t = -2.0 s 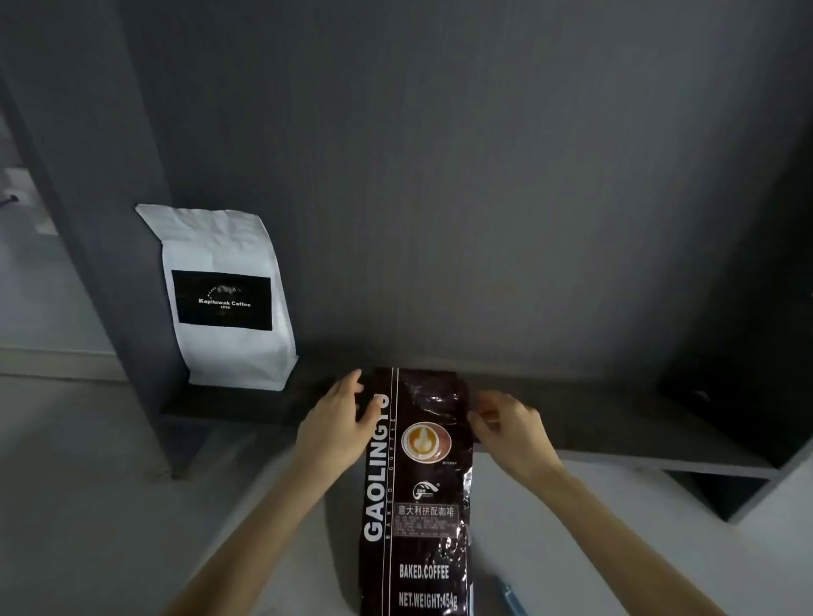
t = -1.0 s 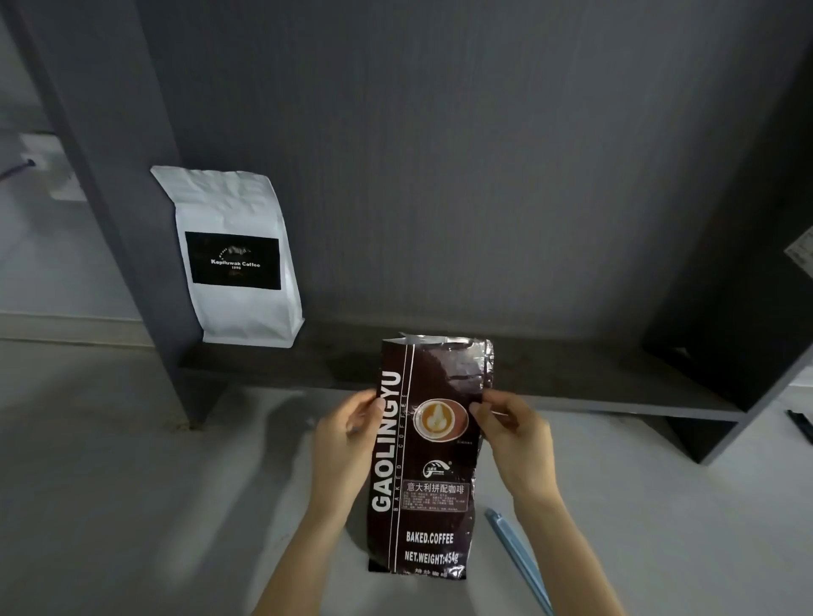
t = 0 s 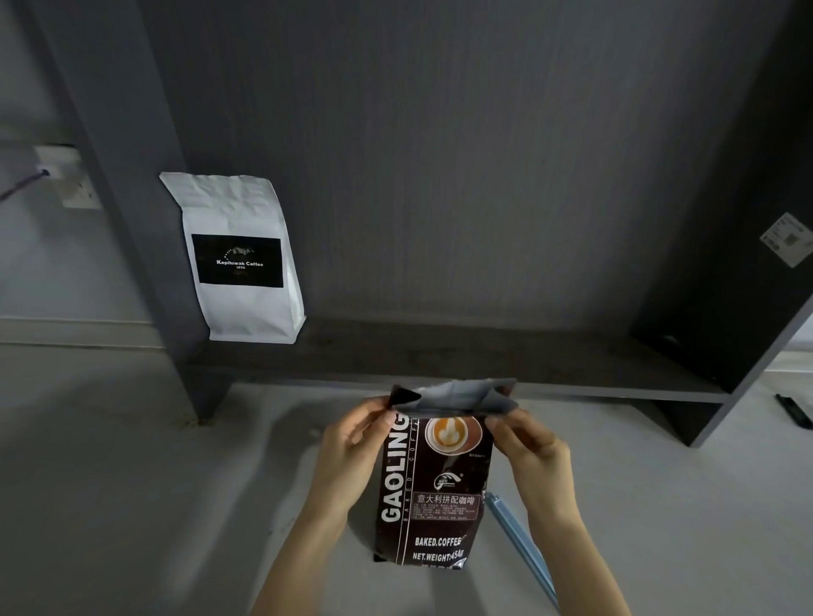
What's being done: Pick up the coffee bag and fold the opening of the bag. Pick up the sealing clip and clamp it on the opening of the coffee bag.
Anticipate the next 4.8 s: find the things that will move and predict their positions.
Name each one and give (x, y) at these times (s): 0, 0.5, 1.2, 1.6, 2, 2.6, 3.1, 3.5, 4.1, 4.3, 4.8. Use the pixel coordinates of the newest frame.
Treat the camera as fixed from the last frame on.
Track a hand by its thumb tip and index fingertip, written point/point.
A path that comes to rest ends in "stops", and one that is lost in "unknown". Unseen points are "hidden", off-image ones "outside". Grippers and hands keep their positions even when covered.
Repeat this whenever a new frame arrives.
dark brown coffee bag: (436, 476) (431, 489) (428, 485) (432, 488) (430, 492) (431, 488) (431, 489) (437, 484) (427, 490) stops
light blue sealing clip: (523, 545) (523, 545) (523, 545) (523, 545) (523, 545) (518, 526) (513, 517) (536, 426) (449, 456) (455, 461) (459, 463)
left hand: (393, 412)/(406, 403) (378, 430)/(405, 415) (397, 446)/(396, 407) (398, 452)/(401, 449) (394, 453)/(398, 452) (392, 449)/(397, 446) (394, 452)/(399, 448) (408, 442)/(405, 410) (419, 432)/(429, 418) (416, 428)/(428, 423) (416, 421)/(428, 419)
right hand: (488, 421)/(483, 407) (496, 436)/(473, 430) (468, 446)/(478, 403) (465, 448)/(468, 448) (463, 461)/(464, 443) (526, 549)/(518, 518) (519, 530)/(510, 509) (535, 447)/(532, 421) (462, 468)/(443, 443) (449, 476)/(443, 439) (463, 473)/(449, 453)

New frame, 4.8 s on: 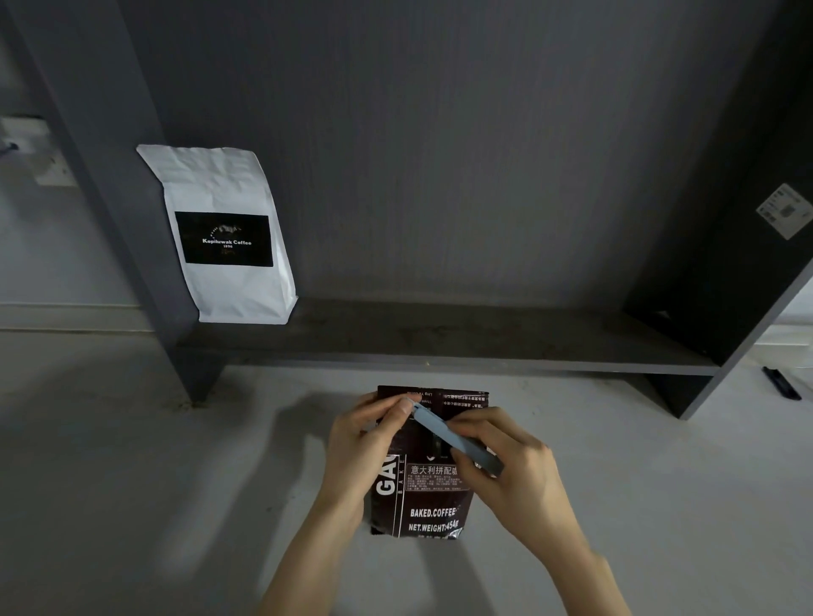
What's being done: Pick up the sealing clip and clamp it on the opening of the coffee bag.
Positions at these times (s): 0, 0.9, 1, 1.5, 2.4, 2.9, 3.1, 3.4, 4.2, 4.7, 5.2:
light blue sealing clip: (455, 438) (459, 435) (463, 436) (464, 375) (407, 405) (413, 413) (413, 412) (414, 411) (416, 415) (414, 402) (412, 393)
left hand: (411, 399)/(423, 396) (396, 397)/(406, 384) (398, 406)/(405, 384) (398, 430)/(393, 391) (394, 431)/(396, 414) (399, 431)/(403, 413) (400, 430)/(402, 414) (398, 417)/(393, 393) (375, 408)/(382, 395) (410, 464)/(397, 417) (406, 478)/(399, 449)
right hand: (459, 448)/(445, 429) (518, 460)/(505, 456) (524, 454)/(511, 448) (518, 395)/(511, 388) (466, 401)/(460, 387) (470, 406)/(466, 393) (471, 407)/(469, 396) (472, 408)/(471, 398) (475, 410)/(471, 403) (464, 441)/(475, 399) (452, 474)/(456, 443)

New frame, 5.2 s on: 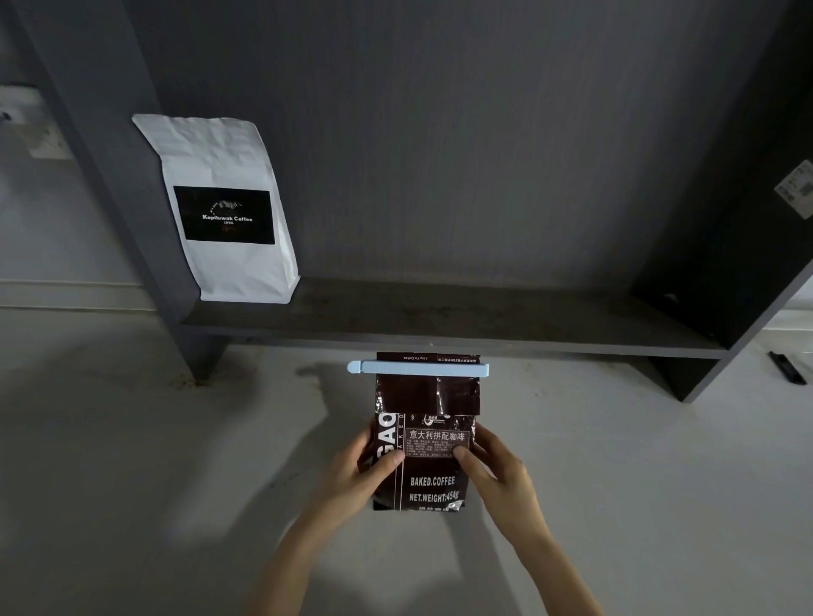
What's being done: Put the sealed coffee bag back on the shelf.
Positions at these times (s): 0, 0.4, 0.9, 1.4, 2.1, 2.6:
dark brown coffee bag: (424, 433) (419, 430) (394, 325) (358, 239) (337, 245) (338, 246)
light blue sealing clip: (418, 368) (413, 364) (384, 256) (347, 174) (327, 185) (329, 185)
left hand: (409, 456)/(402, 427) (397, 446)/(400, 422) (367, 343)/(369, 308) (328, 253)/(330, 228) (314, 247)/(315, 247) (313, 250)/(316, 244)
right hand: (455, 452)/(459, 422) (450, 445)/(452, 421) (430, 339)/(430, 318) (386, 252)/(390, 239) (367, 255)/(367, 237) (369, 260)/(365, 237)

